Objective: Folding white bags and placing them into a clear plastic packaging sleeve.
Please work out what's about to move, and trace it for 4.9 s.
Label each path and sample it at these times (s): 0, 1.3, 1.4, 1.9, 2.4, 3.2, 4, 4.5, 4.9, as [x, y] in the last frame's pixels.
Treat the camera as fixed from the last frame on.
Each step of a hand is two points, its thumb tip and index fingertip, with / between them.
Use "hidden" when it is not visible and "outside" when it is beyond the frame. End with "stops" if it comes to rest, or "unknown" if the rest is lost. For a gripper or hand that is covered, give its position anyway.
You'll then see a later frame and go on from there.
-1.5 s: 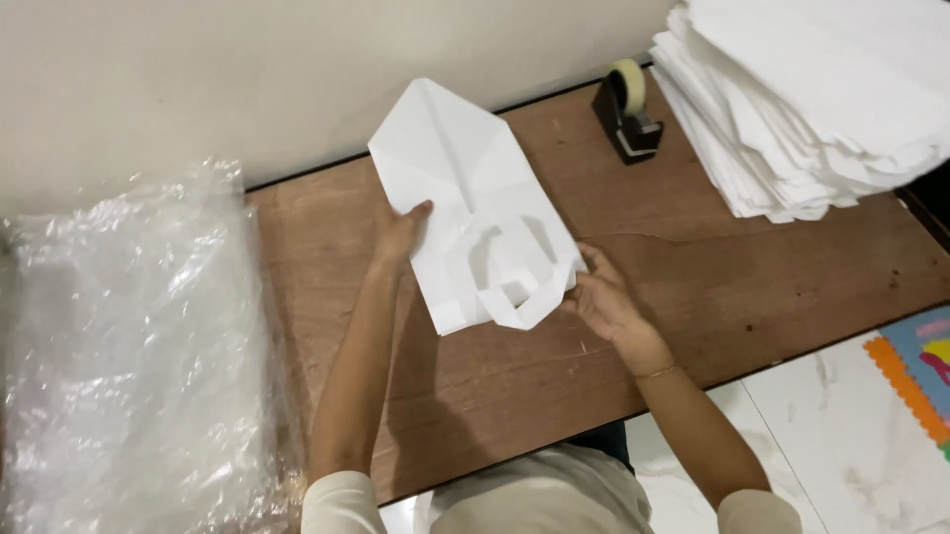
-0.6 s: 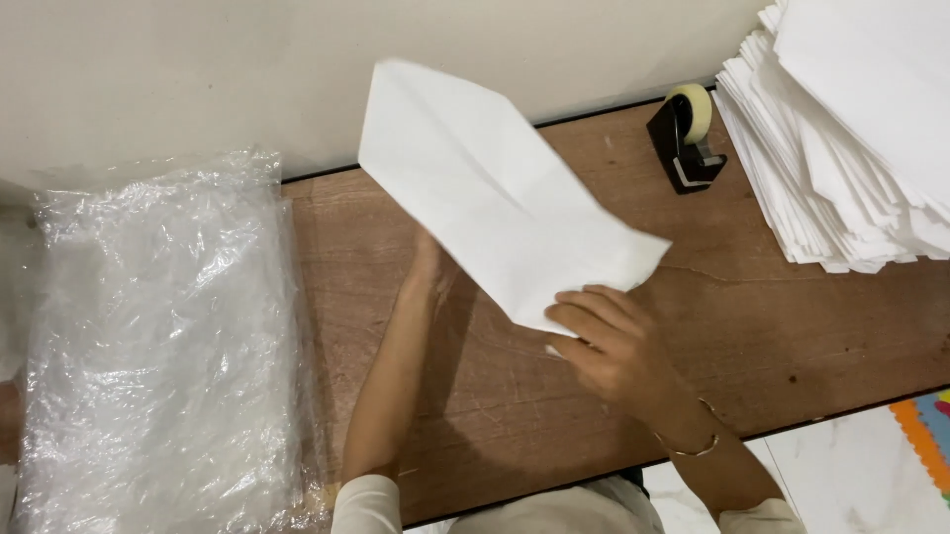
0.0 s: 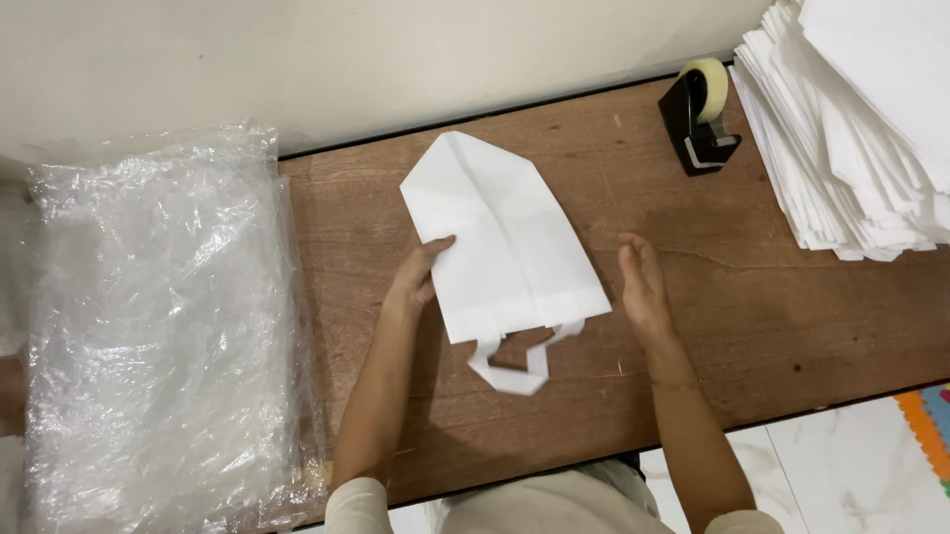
white tote bag: [505, 242] [493, 239] [492, 239] [493, 242] [493, 244] [526, 241] stops
white tote bag: [894, 74] [894, 74] [894, 74] [894, 74] [894, 74] outside outside outside [594, 112]
left hand: [464, 228]/[439, 215] [438, 246]/[416, 213] [444, 253]/[423, 225] [496, 261]/[469, 228] [511, 252]/[488, 216] [879, 201]/[849, 147] outside/[888, 77] [801, 53]/[794, 72] [584, 96]/[549, 35]
right hand: [628, 248]/[622, 237] [548, 394]/[564, 332] [559, 392]/[562, 359] [496, 364]/[494, 320] [502, 366]/[497, 326] [932, 205]/outside outside outside [661, 306]/[688, 257]

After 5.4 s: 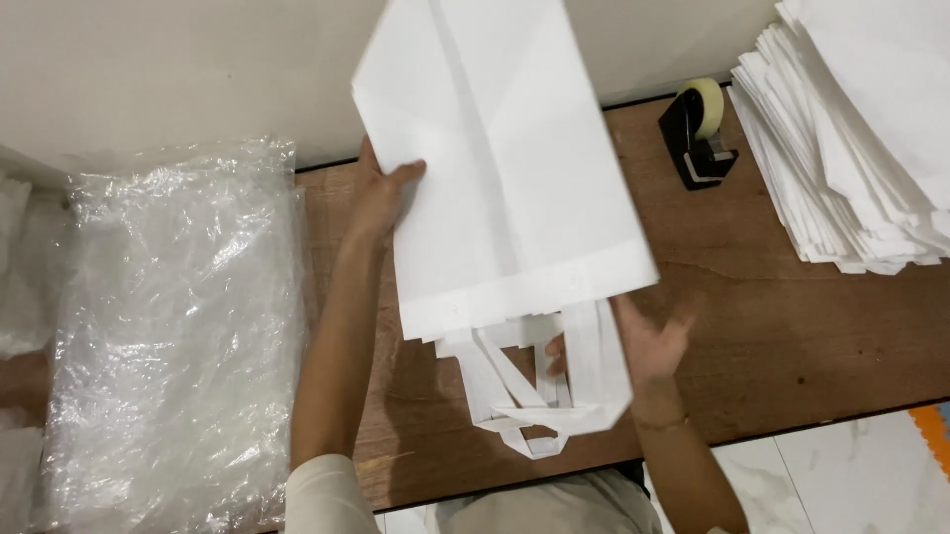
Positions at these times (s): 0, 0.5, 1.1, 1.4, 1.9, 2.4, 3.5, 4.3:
white tote bag: [497, 171] [492, 250] [494, 246] [491, 245] [497, 240] [550, 249] [550, 249] hidden
white tote bag: [888, 89] [888, 89] [888, 89] [888, 89] [888, 89] [888, 89] [670, 109] [491, 232]
left hand: [421, 166]/[388, 126] [436, 233]/[416, 212] [443, 241]/[417, 230] [444, 247]/[419, 236] [509, 242]/[492, 213] [623, 206]/[608, 164] [717, 39]/outside [445, 218]/[416, 184]
right hand: [704, 290]/[587, 266] [547, 385]/[546, 346] [545, 269]/[563, 248] [537, 272]/[552, 248] [491, 336]/[488, 301] [794, 188]/[847, 146] [672, 302]/[716, 205] [563, 366]/[579, 318]

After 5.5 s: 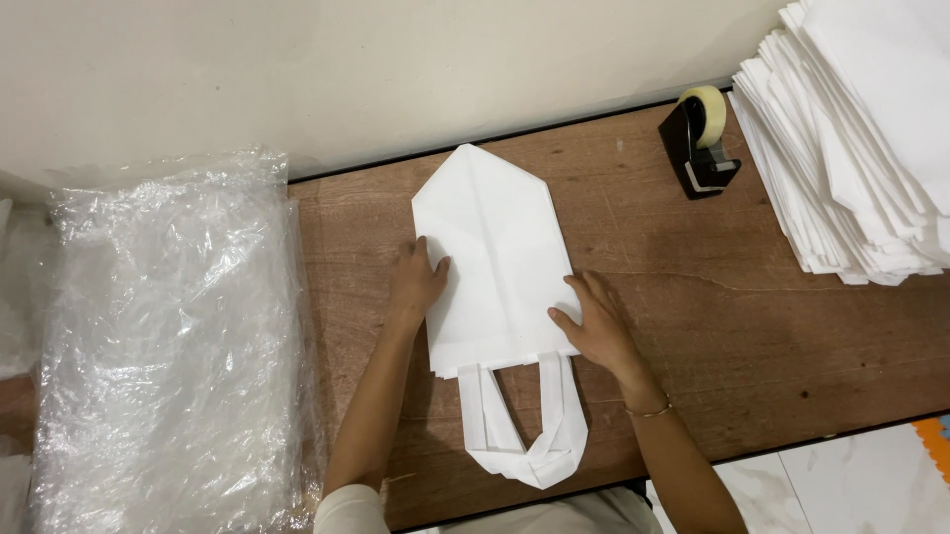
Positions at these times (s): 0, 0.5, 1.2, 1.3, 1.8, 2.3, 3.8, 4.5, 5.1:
white tote bag: [888, 96] [888, 96] [888, 96] [912, 109] [772, 163] [699, 136] [499, 263] stops
left hand: [445, 258]/[420, 239] [520, 265]/[506, 230] [815, 260]/[813, 216] [822, 279]/[805, 232] [898, 92]/[805, 89] [730, 101]/outside [439, 252]/[431, 226] [458, 265]/[439, 241] [456, 261]/[432, 238]
right hand: [550, 309]/[566, 276] [503, 337]/[508, 301] [884, 216]/outside [899, 217]/outside [811, 292]/[808, 286] [705, 258]/[688, 276] [546, 429]/[545, 398] [538, 297]/[549, 274] [531, 289]/[544, 265]

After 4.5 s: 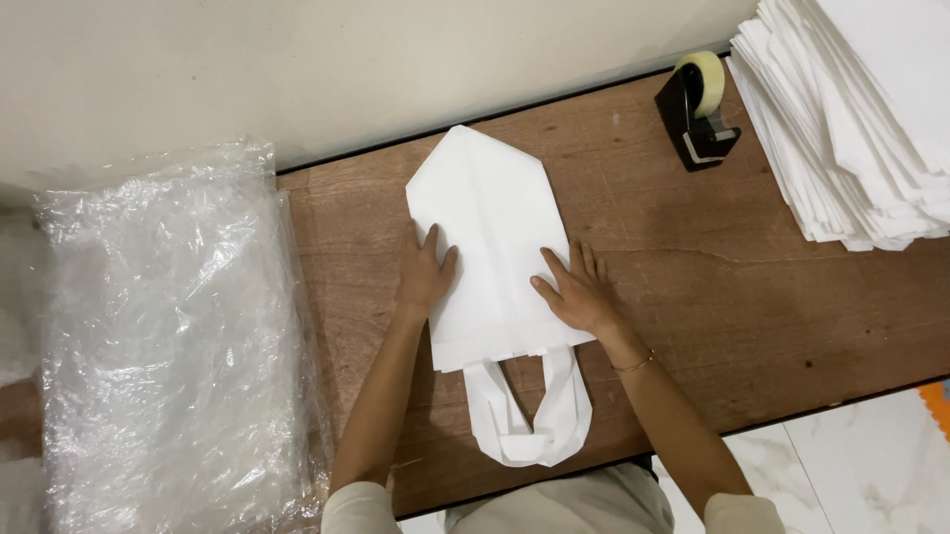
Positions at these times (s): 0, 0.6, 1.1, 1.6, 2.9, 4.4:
white tote bag: [494, 249] [494, 247] [494, 248] [530, 264] [530, 264] hidden
white tote bag: [888, 82] [888, 82] [888, 82] [888, 82] [527, 83] [499, 251]
left hand: [454, 248]/[433, 225] [451, 244]/[426, 222] [507, 228]/[486, 202] [661, 169]/[657, 139] [423, 9]/outside [503, 205]/[484, 175]
right hand: [536, 277]/[546, 254] [528, 270]/[541, 244] [497, 312]/[498, 275] [855, 156]/[922, 109] [808, 220]/[719, 137] [491, 307]/[498, 267]

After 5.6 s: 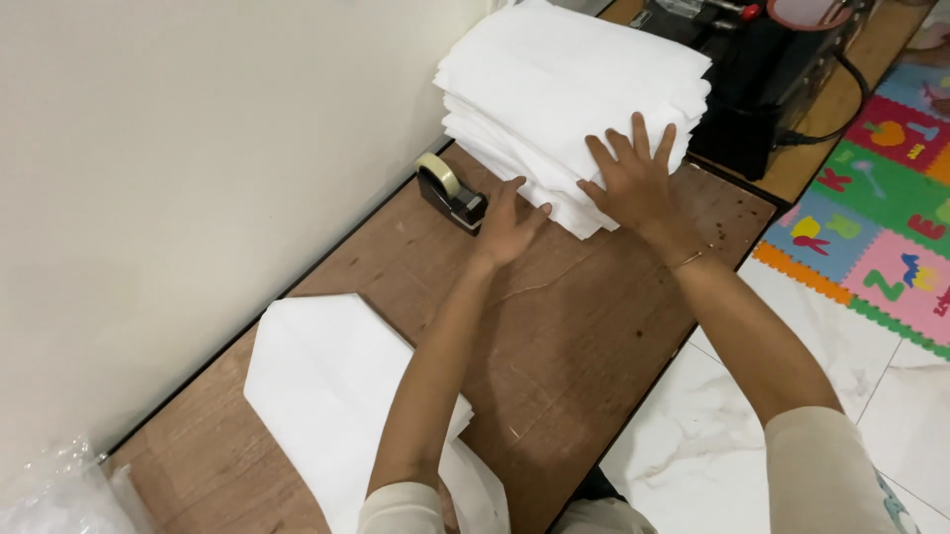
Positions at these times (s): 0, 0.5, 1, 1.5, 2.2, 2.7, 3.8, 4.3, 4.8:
white tote bag: [572, 82] [523, 154] [370, 183] [279, 338] [340, 403] [338, 406] [336, 396] stops
white tote bag: hidden [573, 86] [573, 86] [573, 86] [573, 86] [573, 86] [573, 86] [573, 86] [518, 153]
left hand: [553, 202]/[523, 179] [491, 118]/[468, 130] [196, 215]/[128, 159] [220, 398]/[174, 373] [300, 438]/[262, 424] [299, 411]/[263, 395] [370, 310]/[341, 283] [576, 212]/[551, 175] [457, 126]/[425, 133]
right hand: [581, 183]/[588, 139] [556, 233]/[545, 224] [509, 221]/[486, 173] [437, 476]/[430, 380] [474, 500]/[459, 483] [453, 489]/[440, 478] [474, 360]/[457, 331] [585, 186]/[591, 142] [540, 246]/[530, 244]

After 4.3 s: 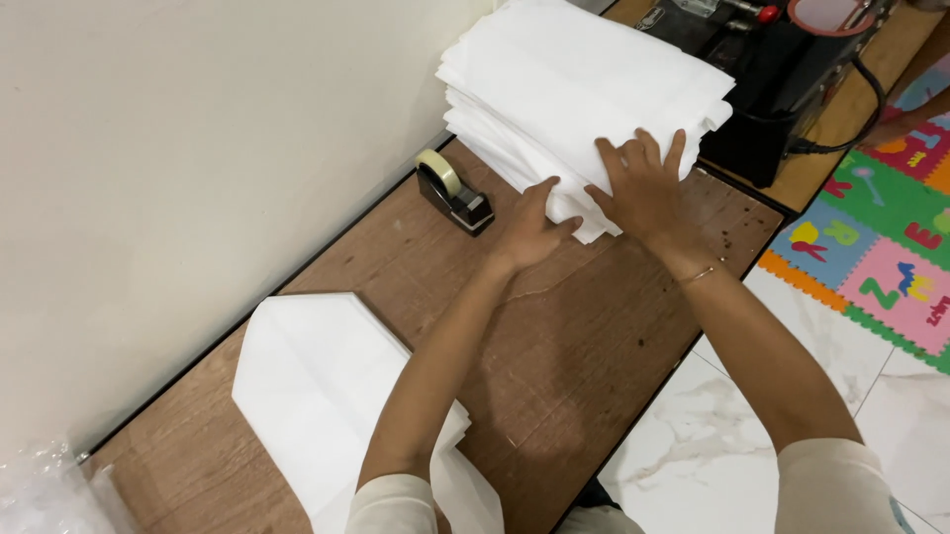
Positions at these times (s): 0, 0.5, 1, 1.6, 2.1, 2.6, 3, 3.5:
white tote bag: [586, 82] [523, 153] [342, 190] [321, 406] [334, 409] [345, 401] [326, 412] [344, 416]
left hand: [582, 218]/[556, 178] [461, 126]/[426, 131] [136, 225]/[2, 155] [253, 418]/[212, 397] [287, 417]/[226, 413] [288, 416]/[249, 411] [329, 363]/[305, 344] [353, 320]/[325, 291]
right hand: [590, 189]/[599, 144] [544, 254]/[534, 252] [535, 175]/[481, 148] [435, 505]/[409, 458] [464, 531]/[454, 512] [469, 516]/[453, 479] [363, 477]/[352, 439] [465, 370]/[453, 342]

